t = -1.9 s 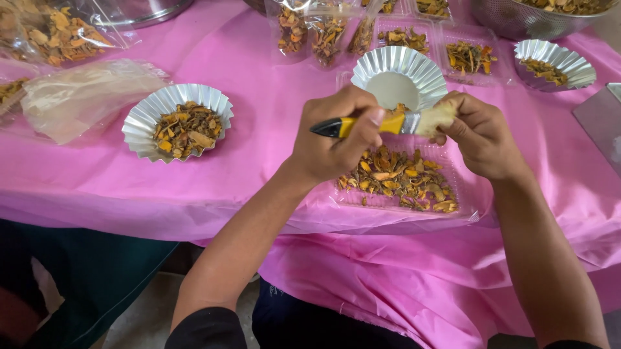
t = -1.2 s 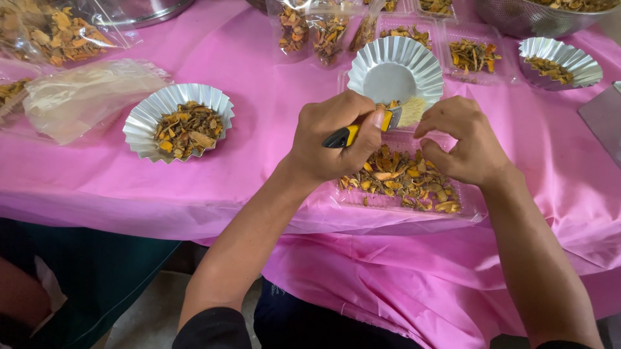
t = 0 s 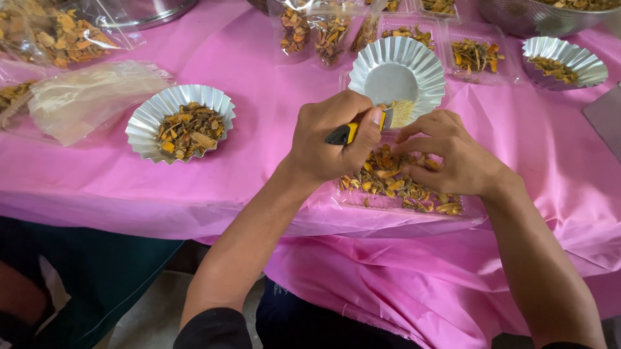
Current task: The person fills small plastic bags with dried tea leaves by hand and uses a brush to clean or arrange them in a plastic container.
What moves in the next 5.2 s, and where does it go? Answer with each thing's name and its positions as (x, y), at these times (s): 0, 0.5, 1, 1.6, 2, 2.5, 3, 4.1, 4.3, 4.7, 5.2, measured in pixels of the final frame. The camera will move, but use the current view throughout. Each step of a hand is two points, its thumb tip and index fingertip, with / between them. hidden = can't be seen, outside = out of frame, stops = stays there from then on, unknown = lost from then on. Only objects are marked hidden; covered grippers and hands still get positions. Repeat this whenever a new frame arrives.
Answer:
yellow and black handled brush: (373, 122) (374, 122) (372, 129) (395, 133) (383, 128) (398, 129) (389, 136) (389, 127) (392, 130) (396, 120) (399, 131)
small brown dried tea piece: hidden (398, 155) (426, 122) (454, 103) (440, 111) (454, 104) (445, 107) (445, 106) (451, 104) stops
left hand: (376, 108)/(370, 122) (377, 108)/(371, 123) (372, 114)/(367, 127) (397, 132)/(383, 143) (378, 124)/(374, 131) (397, 136)/(394, 134) (390, 130)/(379, 141) (391, 127)/(387, 126) (394, 131)/(389, 131) (391, 132)/(390, 125) (399, 133)/(392, 137)
right hand: (405, 167)/(396, 154) (405, 148)/(398, 148) (430, 121)/(428, 119) (451, 109)/(446, 109) (447, 111)/(442, 111) (448, 112)/(444, 110) (448, 110)/(443, 110) (447, 117)/(438, 106) (450, 112)/(440, 113) (446, 113)/(439, 117) (455, 107)/(445, 101)

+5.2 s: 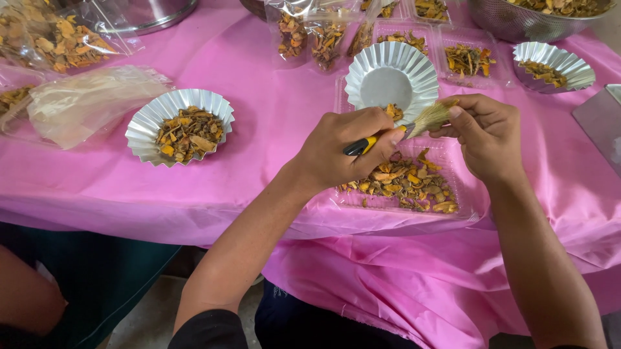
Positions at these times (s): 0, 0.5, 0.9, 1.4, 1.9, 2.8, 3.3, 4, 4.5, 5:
small brown dried tea piece: (449, 104) (449, 103) (448, 103) hidden hidden hidden hidden (434, 115) (436, 117) hidden
right hand: (450, 110)/(440, 103) (443, 115)/(434, 117) (451, 112)/(441, 105) (450, 112)/(442, 107) (454, 112)/(450, 97) (449, 117)/(438, 106) (447, 117)/(434, 115) (447, 116)/(435, 104) (446, 116)/(434, 110) (446, 115)/(434, 109)

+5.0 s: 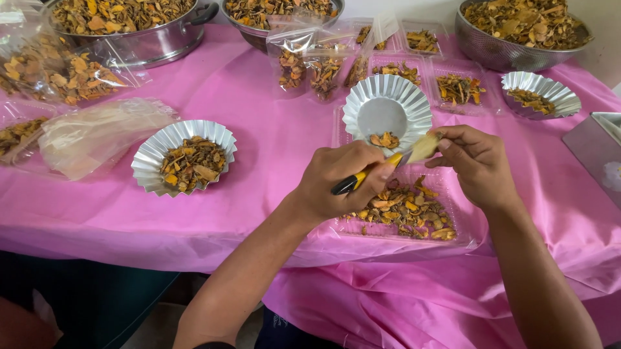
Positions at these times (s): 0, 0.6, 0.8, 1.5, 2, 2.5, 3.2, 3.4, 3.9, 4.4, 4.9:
yellow and black handled brush: (386, 165) (391, 163) (397, 160) (396, 163) (394, 161) (395, 167) (398, 144) (391, 136) (382, 136) (389, 154) (355, 125)
small brown dried tea piece: hidden hidden hidden hidden hidden hidden (439, 130) (437, 131) (431, 136) (426, 140) (440, 141)
left hand: (387, 171)/(383, 170) (391, 174)/(388, 168) (396, 178)/(392, 167) (394, 172)/(390, 171) (395, 178)/(386, 168) (397, 176)/(387, 176) (404, 153)/(412, 147) (404, 138)/(410, 138) (407, 132)/(418, 116) (409, 154)/(419, 149) (374, 121)/(366, 123)
right hand: (440, 144)/(429, 139) (440, 147)/(432, 135) (439, 147)/(431, 144) (439, 146)/(430, 142) (435, 148)/(428, 148) (441, 145)/(431, 134) (444, 130)/(435, 123) (439, 130)/(431, 126) (432, 136)/(426, 133) (435, 134)/(430, 131) (442, 136)/(440, 136)

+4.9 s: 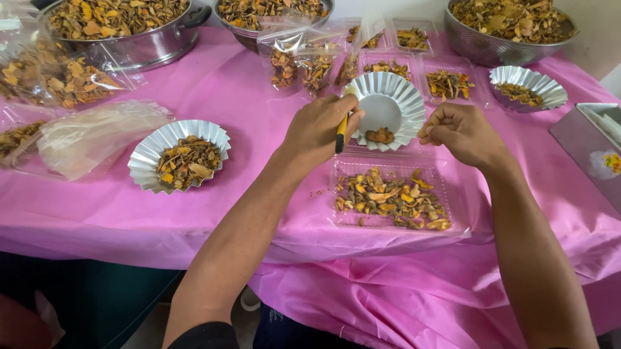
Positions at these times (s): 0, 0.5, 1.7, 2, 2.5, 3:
yellow and black handled brush: (343, 121) (341, 127) (370, 149) (379, 147) stops
left hand: (360, 116)/(354, 118) (357, 125)/(340, 128) (386, 145)/(402, 129) (392, 147)/(412, 128) (390, 142)/(411, 120) (391, 147)/(410, 127)
right hand: (429, 130)/(427, 130) (428, 126)/(433, 133) (424, 122)/(427, 122) (421, 127)/(421, 125) (421, 125)/(419, 123) (425, 123)/(419, 120)

